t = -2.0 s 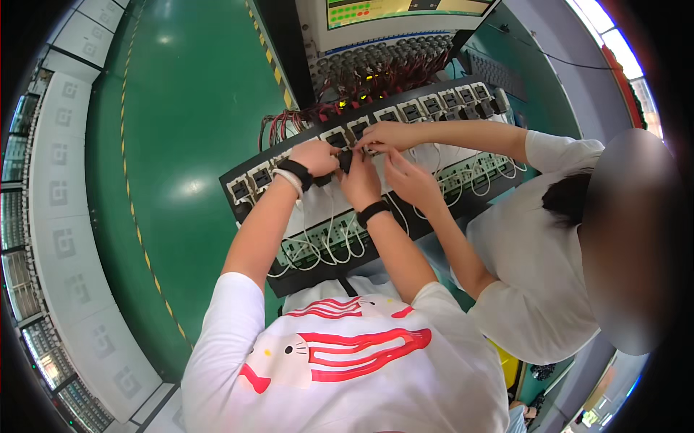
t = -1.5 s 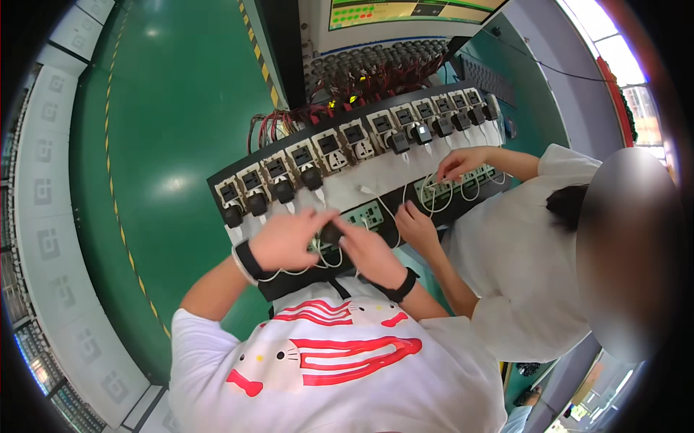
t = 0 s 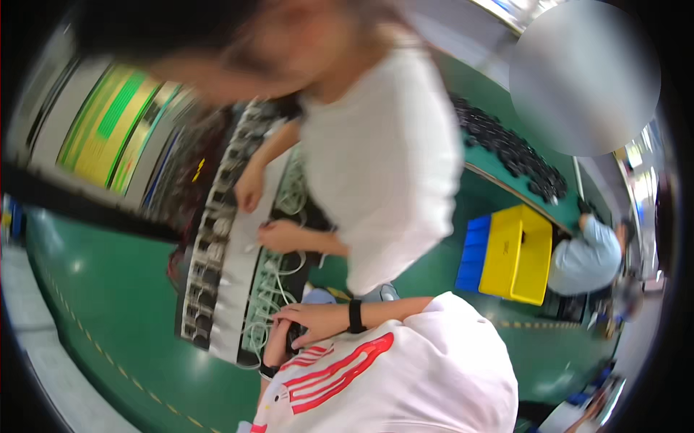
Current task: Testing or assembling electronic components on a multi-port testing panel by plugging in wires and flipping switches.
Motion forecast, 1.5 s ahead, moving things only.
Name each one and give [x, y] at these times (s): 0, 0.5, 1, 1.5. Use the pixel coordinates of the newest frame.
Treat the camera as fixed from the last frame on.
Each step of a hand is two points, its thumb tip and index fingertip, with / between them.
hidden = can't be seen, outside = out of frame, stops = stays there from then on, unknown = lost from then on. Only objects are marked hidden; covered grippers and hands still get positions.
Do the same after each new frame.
black power adapter: [295, 331] [427, 246] [478, 139] outside
left hand: [302, 330]/[294, 312] [415, 240]/[422, 239] [431, 171]/[426, 167] [404, 148]/[403, 155]
right hand: [295, 344]/[274, 316] [429, 255]/[423, 240] [487, 137]/[480, 132] outside

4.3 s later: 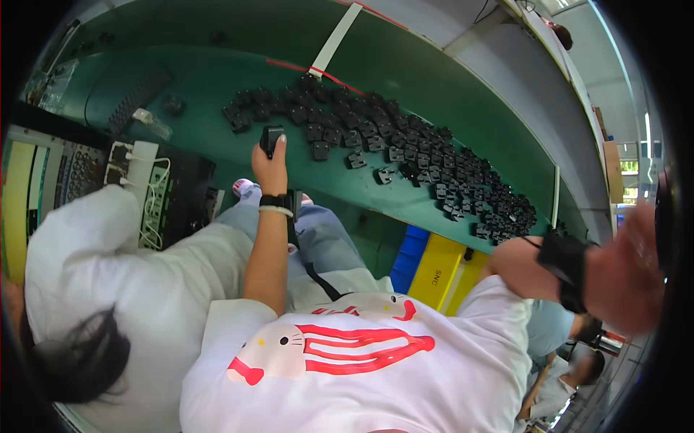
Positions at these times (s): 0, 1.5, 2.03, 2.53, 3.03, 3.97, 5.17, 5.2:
bunch of black power adapters: [271, 140] [254, 334] [240, 376] [263, 342] [272, 338] [244, 422] [180, 411] [177, 410]
black power adapter: hidden hidden hidden hidden hidden [251, 417] [170, 386] [164, 383]
left hand: [284, 139]/[278, 140] [261, 338]/[259, 331] [240, 374]/[245, 370] [265, 340]/[259, 330] [279, 324]/[270, 311] [238, 429]/[245, 416] [177, 417]/[183, 410] [173, 416]/[179, 409]
right hand: [619, 219]/[625, 190] [251, 333]/[252, 329] [245, 377]/[233, 366] [317, 152]/[332, 132] [316, 150]/[324, 132] [253, 421]/[236, 416] [164, 388]/[162, 383] [159, 385]/[157, 380]

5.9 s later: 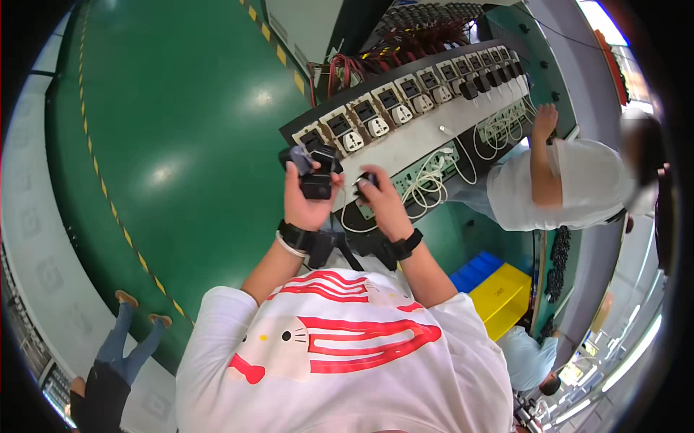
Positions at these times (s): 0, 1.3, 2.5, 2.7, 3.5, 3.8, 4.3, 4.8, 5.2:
bunch of black power adapters: [312, 172] [285, 180] [306, 178] [305, 184] hidden hidden hidden hidden hidden
black power adapter: [367, 184] [353, 148] stops
black power adapter: hidden hidden hidden hidden [403, 178] [452, 147] [447, 108] hidden hidden
black power adapter: hidden hidden hidden hidden [387, 188] [384, 182] [379, 174] [374, 165] [376, 168]
left hand: [284, 164]/[312, 167] [265, 173]/[285, 175] [300, 162]/[312, 168] [301, 171]/[311, 174] [391, 198]/[386, 177] [389, 188]/[402, 174] [391, 179]/[393, 167] [368, 181]/[376, 169] [310, 154]/[307, 149]
right hand: [361, 183]/[364, 170] [357, 163]/[348, 139] [391, 143]/[400, 130] [387, 141]/[399, 127] [404, 171]/[405, 161] [462, 142]/[460, 139] [457, 97]/[447, 101] [442, 85]/[456, 100] [435, 89]/[453, 100]

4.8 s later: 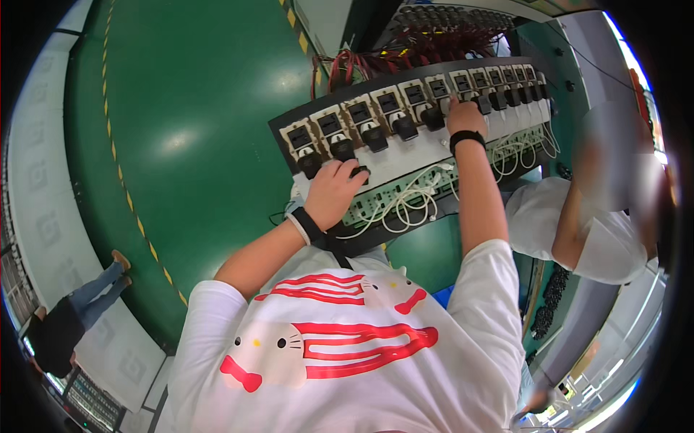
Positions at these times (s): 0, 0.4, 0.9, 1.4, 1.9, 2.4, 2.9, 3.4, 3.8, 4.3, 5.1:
black power adapter: [360, 172] [362, 175] [362, 175] [362, 175] [362, 175] [362, 175] [362, 175] [362, 175] [362, 175] [360, 173] [306, 198]
black power adapter: [310, 165] [310, 165] [310, 165] [310, 165] [307, 163] [275, 233] [292, 249] [385, 89] [490, 117] [507, 119] hidden
white USB cable: [345, 237] [345, 237] [345, 237] [345, 237] [345, 237] [360, 247] [370, 244] [388, 206] [410, 188] [357, 168] [357, 168]
left hand: [351, 188]/[361, 176] [298, 151]/[296, 145] [307, 150]/[306, 147] [308, 152]/[306, 149] [313, 150]/[309, 148] [283, 255]/[293, 228] [293, 272]/[302, 251] [379, 79]/[395, 76] [491, 122]/[494, 110] [511, 121]/[499, 95] [305, 208]/[301, 189]
right hand: [454, 96]/[468, 115] [445, 100]/[463, 115] [457, 105]/[472, 116] [453, 109]/[472, 116] [305, 175]/[321, 151] [295, 250]/[298, 238] [310, 261]/[316, 257] [401, 176]/[408, 164] [414, 181]/[429, 167] [352, 177]/[369, 159] [307, 215]/[316, 183]

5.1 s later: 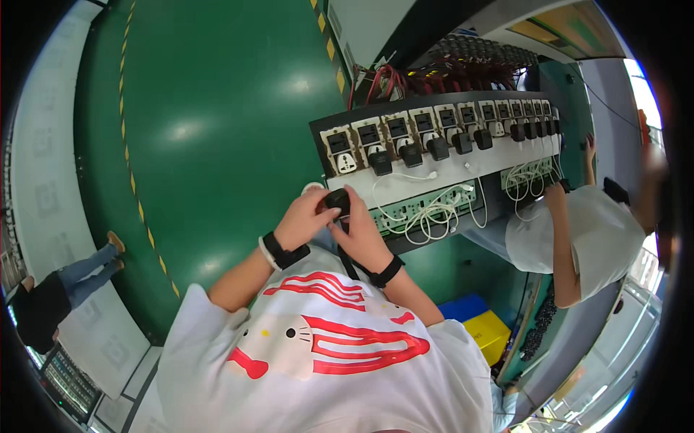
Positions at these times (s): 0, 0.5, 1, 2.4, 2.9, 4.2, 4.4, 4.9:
black power adapter: [337, 202] [351, 172] [351, 171] [350, 172] stops
white USB cable: [382, 180] [382, 180] [382, 180] [382, 180] [382, 180] [349, 219] [345, 221] [334, 241]
white USB cable: hidden hidden [412, 228] [381, 235] [383, 234] hidden hidden hidden
left hand: [335, 212]/[332, 193] [285, 169]/[288, 161] [337, 165]/[337, 154] [350, 171]/[354, 158] [348, 170]/[353, 158] [372, 163]/[376, 148] stops
right hand: [337, 219]/[349, 189] [347, 185]/[366, 159] [397, 229]/[405, 228] [347, 197]/[355, 188] [347, 190]/[354, 185] [377, 178]/[380, 180] [376, 177]/[379, 179] [375, 173]/[379, 174]

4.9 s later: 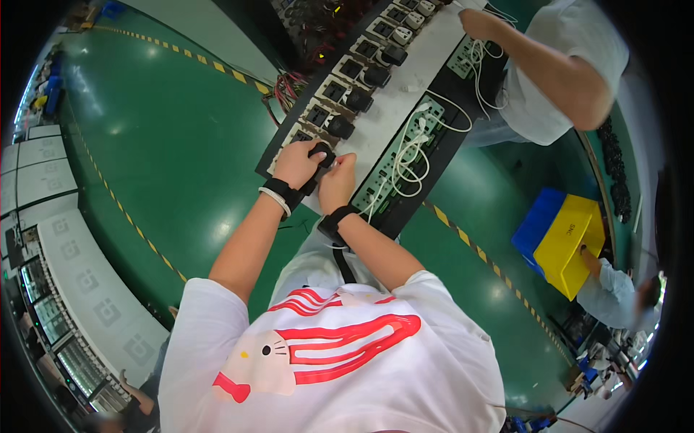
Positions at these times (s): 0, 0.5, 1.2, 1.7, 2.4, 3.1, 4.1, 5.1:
white USB cable: [338, 245] [341, 199] stops
white USB cable: hidden hidden [378, 198] [353, 154] [362, 148] [358, 145] [366, 168] [366, 168]
white USB cable: hidden hidden hidden hidden hidden hidden [450, 158] [378, 122]
left hand: [322, 155]/[318, 140] [323, 152]/[318, 137] [342, 124]/[336, 113] [340, 128]/[337, 117] [339, 131]/[336, 119] [341, 131]/[338, 118] [350, 111]/[339, 97] [358, 106]/[356, 93]
right hand: [336, 164]/[339, 162] [393, 198]/[398, 197] [374, 150]/[364, 155] [358, 149]/[358, 149] [363, 144]/[365, 147] [360, 141]/[361, 146] [477, 128]/[462, 125] [381, 118]/[381, 124]

